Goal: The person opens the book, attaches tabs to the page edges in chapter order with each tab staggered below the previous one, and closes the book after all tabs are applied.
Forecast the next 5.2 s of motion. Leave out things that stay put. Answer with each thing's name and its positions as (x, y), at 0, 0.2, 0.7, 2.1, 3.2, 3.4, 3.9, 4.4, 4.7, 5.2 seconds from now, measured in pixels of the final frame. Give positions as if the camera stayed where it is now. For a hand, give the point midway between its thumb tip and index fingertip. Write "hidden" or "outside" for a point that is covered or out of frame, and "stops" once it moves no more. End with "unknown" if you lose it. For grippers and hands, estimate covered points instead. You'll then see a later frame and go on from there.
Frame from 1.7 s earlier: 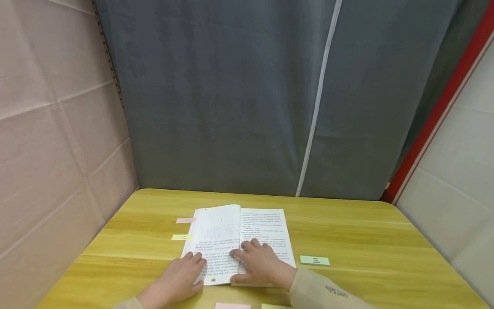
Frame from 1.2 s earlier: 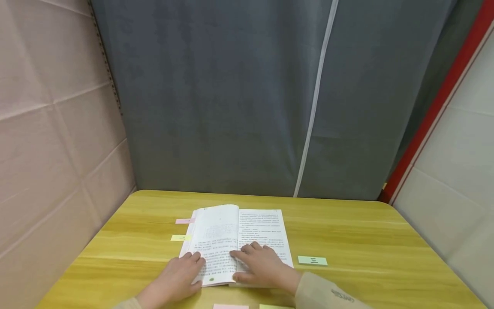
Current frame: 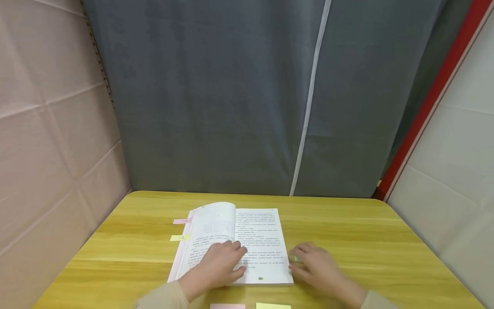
green sticky tab pad: (297, 259) (297, 259) (297, 259) (309, 260) (294, 256) (292, 257) (289, 260) (291, 261) (292, 262) (294, 266)
green tab with black marks: (307, 258) (307, 258) (307, 258) (309, 259) (295, 255) (294, 257) (290, 259) (292, 261) stops
left hand: (244, 264) (254, 264) (283, 267) (297, 263) (282, 262) (280, 264) (279, 266) (282, 266) (282, 267) (280, 270)
right hand: (290, 264) (298, 263) (313, 263) (315, 263) (305, 261) (302, 263) (299, 262) (303, 264) (304, 269) (305, 278)

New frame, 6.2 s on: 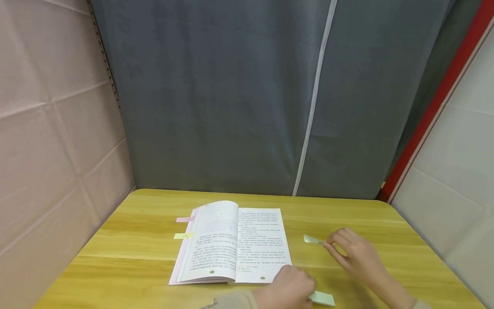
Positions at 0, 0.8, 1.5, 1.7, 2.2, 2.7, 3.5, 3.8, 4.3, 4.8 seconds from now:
green tab with black marks: (313, 240) (311, 238) (297, 249) (294, 254) stops
pink sticky tab pad: hidden (215, 303) (233, 306) (230, 302) stops
left hand: (307, 302) outside (275, 265) (277, 264) (290, 274) (290, 277) (292, 277) (292, 277) (290, 278) (266, 267)
right hand: (327, 249) (322, 245) (306, 250) (303, 255) (302, 256) (302, 258) (305, 259) (304, 259) (304, 258) (300, 249)

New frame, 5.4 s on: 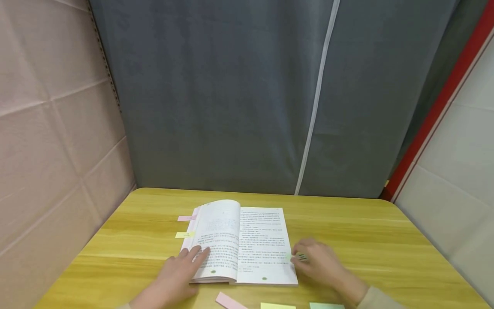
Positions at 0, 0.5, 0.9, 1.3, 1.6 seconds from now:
left hand: (202, 271) (193, 272) (199, 271) (216, 253) (235, 248)
right hand: (293, 261) (291, 271) stops

